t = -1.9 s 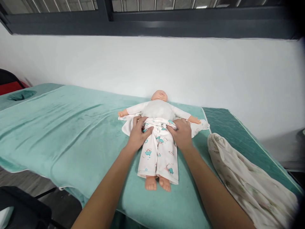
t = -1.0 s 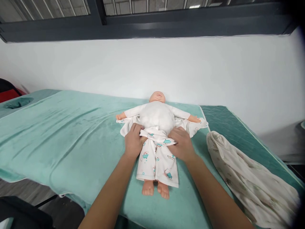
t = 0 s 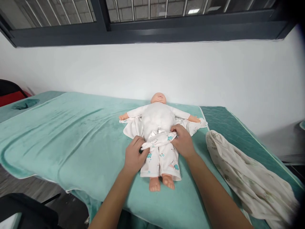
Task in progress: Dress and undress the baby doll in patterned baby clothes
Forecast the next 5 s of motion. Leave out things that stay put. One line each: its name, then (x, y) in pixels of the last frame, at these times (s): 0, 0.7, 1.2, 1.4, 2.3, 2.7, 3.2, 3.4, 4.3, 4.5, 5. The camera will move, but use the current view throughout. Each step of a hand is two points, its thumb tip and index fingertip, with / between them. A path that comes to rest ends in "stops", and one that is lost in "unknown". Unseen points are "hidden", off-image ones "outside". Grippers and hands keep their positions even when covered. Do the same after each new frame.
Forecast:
white baby pants with teal print: (160, 155) (160, 155) (161, 153) (160, 149) (161, 152) (163, 153) (165, 156) (164, 154) (163, 157) (160, 151) (156, 167)
left hand: (147, 146)/(147, 148) (146, 143)/(147, 142) (145, 142)/(146, 141) (145, 138)/(146, 137) (146, 142)/(147, 139) (146, 145)/(147, 142) (148, 149)/(148, 146) (154, 158)/(149, 144) (158, 195)/(152, 159) (150, 174)/(150, 149) (139, 180)/(146, 163)
right hand: (171, 136)/(171, 134) (169, 151)/(172, 149) (165, 147)/(169, 144) (166, 143)/(169, 139) (173, 149)/(172, 144) (174, 151)/(173, 145) (176, 157)/(175, 149) (172, 159)/(175, 148) (166, 200)/(170, 159) (160, 175)/(166, 155) (169, 177)/(165, 165)

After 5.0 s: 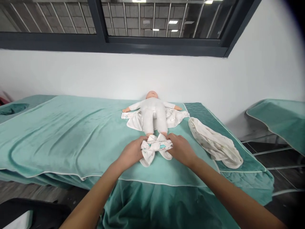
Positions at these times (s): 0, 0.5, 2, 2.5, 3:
baby doll: (153, 109) (153, 109) (150, 109) (116, 109) (100, 109)
white baby pants with teal print: (156, 148) (153, 144) (134, 144) stops
left hand: (149, 149)/(151, 140) (129, 133)/(127, 128) (149, 109)/(150, 110) (111, 111)/(116, 114) (91, 115)/(98, 120)
right hand: (167, 146)/(164, 139) (185, 142)/(180, 130) unknown

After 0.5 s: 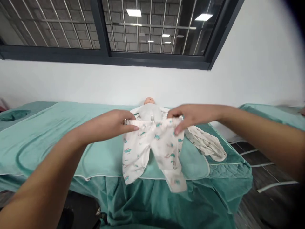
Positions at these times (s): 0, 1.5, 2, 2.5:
baby doll: (151, 113) (148, 113) (118, 114) (104, 115)
white baby pants with teal print: (153, 141) (135, 145) stops
left hand: (137, 130)/(134, 128) (148, 113)/(149, 115) (115, 116)/(118, 119) (95, 119)/(101, 125)

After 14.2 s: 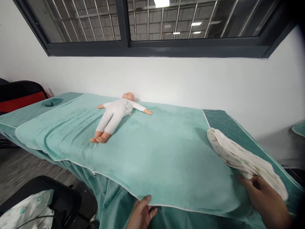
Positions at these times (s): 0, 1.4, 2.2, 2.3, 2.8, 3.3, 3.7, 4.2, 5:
cream patterned baby shirt: (243, 160) (209, 145) (170, 162) (170, 164) (169, 166) (167, 163) (167, 156) (170, 158) (170, 158)
cream patterned baby pants: hidden hidden (157, 138) (157, 137) (157, 137) (182, 126) (225, 142) (219, 166) (273, 164)
left hand: (150, 194)/(148, 188) (175, 155)/(176, 147) (149, 139)/(159, 140) (148, 139)/(158, 139) (148, 139)/(155, 136) (145, 138)/(153, 135) stops
right hand: (240, 175)/(248, 188) (204, 132)/(205, 128) (158, 146)/(161, 142) (161, 142)/(163, 140) (156, 145)/(157, 138) (187, 117)/(190, 116) (232, 129)/(238, 120) (218, 165)/(213, 153) (230, 151)/(231, 144)

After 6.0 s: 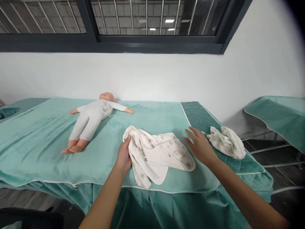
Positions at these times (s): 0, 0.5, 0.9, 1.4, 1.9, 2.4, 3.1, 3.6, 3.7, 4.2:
cream patterned baby shirt: (155, 153) (151, 140) (156, 124) (164, 136) (158, 143) (158, 142) (157, 136) (157, 127) stops
left hand: (132, 135)/(136, 133) (142, 113)/(146, 113) (121, 99)/(129, 95) (138, 120)/(136, 125) (141, 123)/(140, 118) (147, 125)/(144, 120) (147, 121)/(144, 114) (149, 114)/(145, 109) stops
right hand: (185, 139)/(184, 132) (156, 118)/(157, 122) (205, 95)/(191, 93) (204, 118)/(198, 119) (167, 127)/(162, 123) (163, 128)/(168, 123) (162, 121)/(167, 115) (162, 115)/(167, 110) (162, 116)/(167, 110) (161, 116)/(166, 113)

